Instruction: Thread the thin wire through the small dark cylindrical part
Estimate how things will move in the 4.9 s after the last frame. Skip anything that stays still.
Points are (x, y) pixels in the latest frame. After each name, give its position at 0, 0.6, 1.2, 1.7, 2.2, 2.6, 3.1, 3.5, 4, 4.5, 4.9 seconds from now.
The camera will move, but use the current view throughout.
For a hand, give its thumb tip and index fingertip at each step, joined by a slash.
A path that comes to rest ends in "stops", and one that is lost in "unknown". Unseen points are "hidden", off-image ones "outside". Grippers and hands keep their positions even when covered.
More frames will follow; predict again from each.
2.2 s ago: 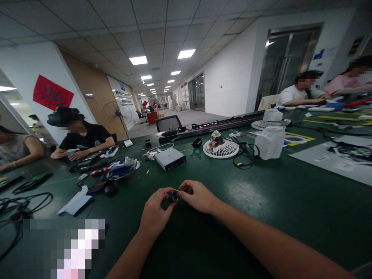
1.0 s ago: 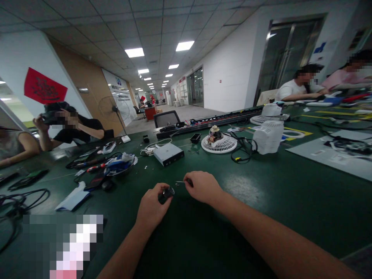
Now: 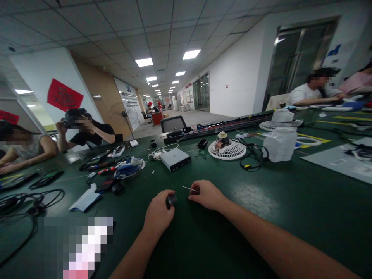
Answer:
small dark cylindrical part: (171, 200) (176, 203) (176, 201) (173, 200) (174, 203) (175, 202) (175, 203) (169, 200) (177, 201) stops
thin metal pick with dark handle: (191, 189) (190, 189) (187, 195) (190, 192) (192, 194) (192, 194) (192, 196) (191, 199) (189, 188) (190, 191) (188, 194)
small round end cap: hidden (183, 200) (181, 201) (178, 197) (180, 201) (180, 200) (192, 209) (188, 204) (183, 199) (183, 204) (182, 204)
left hand: (169, 205)/(174, 193) (181, 207)/(185, 197) (179, 205)/(182, 197) (176, 203)/(177, 196) (176, 205)/(179, 199) (176, 206)/(180, 198) (176, 206)/(180, 198) (171, 202)/(173, 194) (182, 206)/(184, 195) (183, 210)/(185, 200) (182, 210)/(184, 200)
right hand: (190, 198)/(191, 194) (186, 201)/(185, 198) (184, 201)/(184, 196) (193, 197)/(187, 196) (193, 197)/(189, 197) (194, 197)/(190, 197) (194, 199)/(190, 199) (190, 213)/(193, 206) (185, 198)/(180, 195) (185, 204)/(186, 201) (182, 203)/(186, 200)

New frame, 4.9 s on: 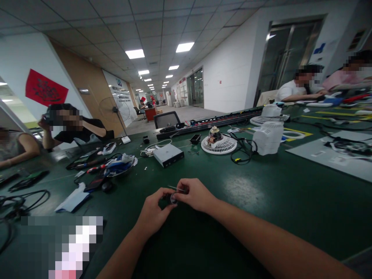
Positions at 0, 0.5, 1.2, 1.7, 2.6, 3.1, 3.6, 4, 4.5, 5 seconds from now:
left hand: (174, 204)/(176, 195) (175, 201)/(177, 190) (171, 199)/(172, 192) (169, 201)/(171, 194) (171, 203)/(172, 192) (172, 202)/(174, 192) (168, 200)/(170, 189) (173, 203)/(175, 192) (176, 205)/(178, 194) (170, 198)/(170, 190)
right hand: (174, 198)/(178, 195) (176, 192)/(177, 191) (183, 185)/(178, 183) (183, 194)/(180, 194) (184, 195)/(180, 196) (185, 195)/(183, 197) (186, 198)/(187, 194) (179, 190)/(174, 190) (177, 197)/(179, 194) (183, 186)/(180, 185)

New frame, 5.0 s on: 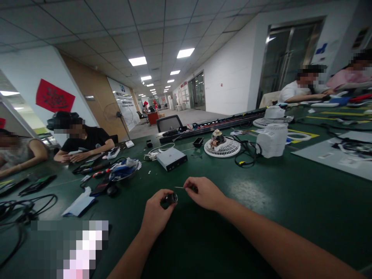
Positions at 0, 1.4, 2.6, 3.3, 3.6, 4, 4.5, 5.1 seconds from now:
thin metal pick with dark handle: (187, 188) (189, 199) (189, 186) (185, 193) (185, 194) (186, 185) (186, 196) (187, 193)
left hand: (175, 203)/(174, 195) (175, 206)/(178, 197) (172, 202)/(171, 192) (178, 207)/(179, 194) (177, 208)/(179, 196) (171, 201)/(171, 188) (172, 205)/(174, 191) (172, 206)/(176, 195)
right hand: (187, 190)/(184, 190) (188, 200)/(185, 201) (187, 196)/(186, 193) (181, 201)/(180, 198) (181, 205)/(180, 197) (187, 191)/(182, 188) (187, 199)/(182, 199) (186, 196)/(183, 196)

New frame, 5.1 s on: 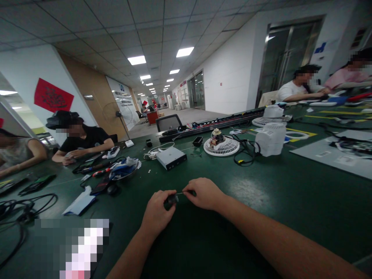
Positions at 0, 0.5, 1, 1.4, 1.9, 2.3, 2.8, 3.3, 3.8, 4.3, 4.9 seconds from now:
small dark cylindrical part: (171, 201) (172, 202) (166, 197) (166, 195) (173, 201) (173, 202) (174, 205) (175, 203) (175, 203) (165, 195) (170, 201)
thin metal pick with dark handle: (187, 191) (188, 196) (186, 190) (185, 193) (185, 189) (185, 189) (187, 190) (187, 189) (185, 190) (186, 183) (187, 194)
small round end cap: (176, 199) (182, 199) (184, 198) (182, 198) (179, 199) (178, 201) (181, 203) (181, 202) (179, 202) (170, 192) (176, 200)
left hand: (172, 204)/(176, 193) (173, 205)/(177, 194) (169, 198)/(169, 187) (169, 196)/(168, 186) (177, 206)/(181, 192) (179, 208)/(181, 194) (180, 209)/(184, 198) (179, 208)/(183, 195) (178, 209)/(182, 195) (169, 197)/(169, 188) (174, 202)/(178, 193)
right hand: (186, 195)/(183, 195) (187, 197)/(185, 197) (183, 194)/(185, 192) (184, 202)/(184, 197) (182, 196)/(180, 194) (181, 200)/(182, 197) (183, 207)/(184, 201) (182, 204)/(184, 198) (180, 203)/(183, 198) (189, 187)/(183, 183) (188, 196)/(180, 195)

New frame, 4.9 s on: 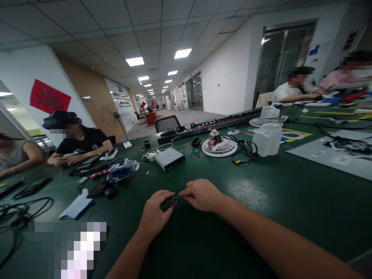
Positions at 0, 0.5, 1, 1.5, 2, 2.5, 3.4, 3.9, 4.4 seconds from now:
small dark cylindrical part: (169, 203) (167, 202) (163, 198) (170, 202) (169, 198) (168, 198) (167, 201) (160, 198) (168, 203)
thin metal pick with dark handle: (185, 195) (188, 192) (183, 194) (183, 190) (186, 181) (186, 195) (192, 192) (177, 198) (181, 196)
left hand: (172, 204)/(176, 195) (168, 202)/(176, 192) (165, 198)/(165, 188) (176, 206)/(179, 193) (172, 201)/(173, 191) (171, 202)/(172, 192) (170, 203)/(173, 193) (162, 200)/(162, 193) (173, 205)/(175, 192)
right hand: (186, 198)/(178, 196) (189, 193)/(190, 197) (181, 203)/(181, 202) (178, 199)/(178, 196) (184, 186)/(180, 181) (187, 196)/(181, 196) (193, 193)/(195, 196) (178, 205)/(179, 200) (178, 202)/(174, 197)

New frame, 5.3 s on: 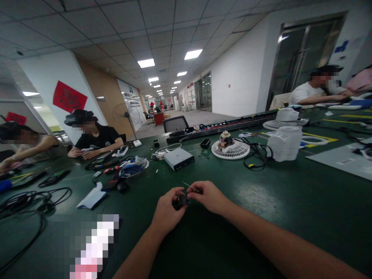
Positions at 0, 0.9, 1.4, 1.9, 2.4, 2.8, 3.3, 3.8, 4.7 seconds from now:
thin metal pick with dark handle: (193, 188) (194, 186) (191, 190) (191, 187) (192, 190) (195, 189) (195, 193) (195, 196) (198, 197)
right hand: (189, 196)/(186, 196) (187, 203)/(190, 198) (186, 197)/(187, 195) (188, 196)/(186, 197) (188, 200)/(190, 199) (195, 190)/(194, 193) (196, 197)/(193, 196) (195, 199)/(192, 198) (197, 201)/(196, 203)

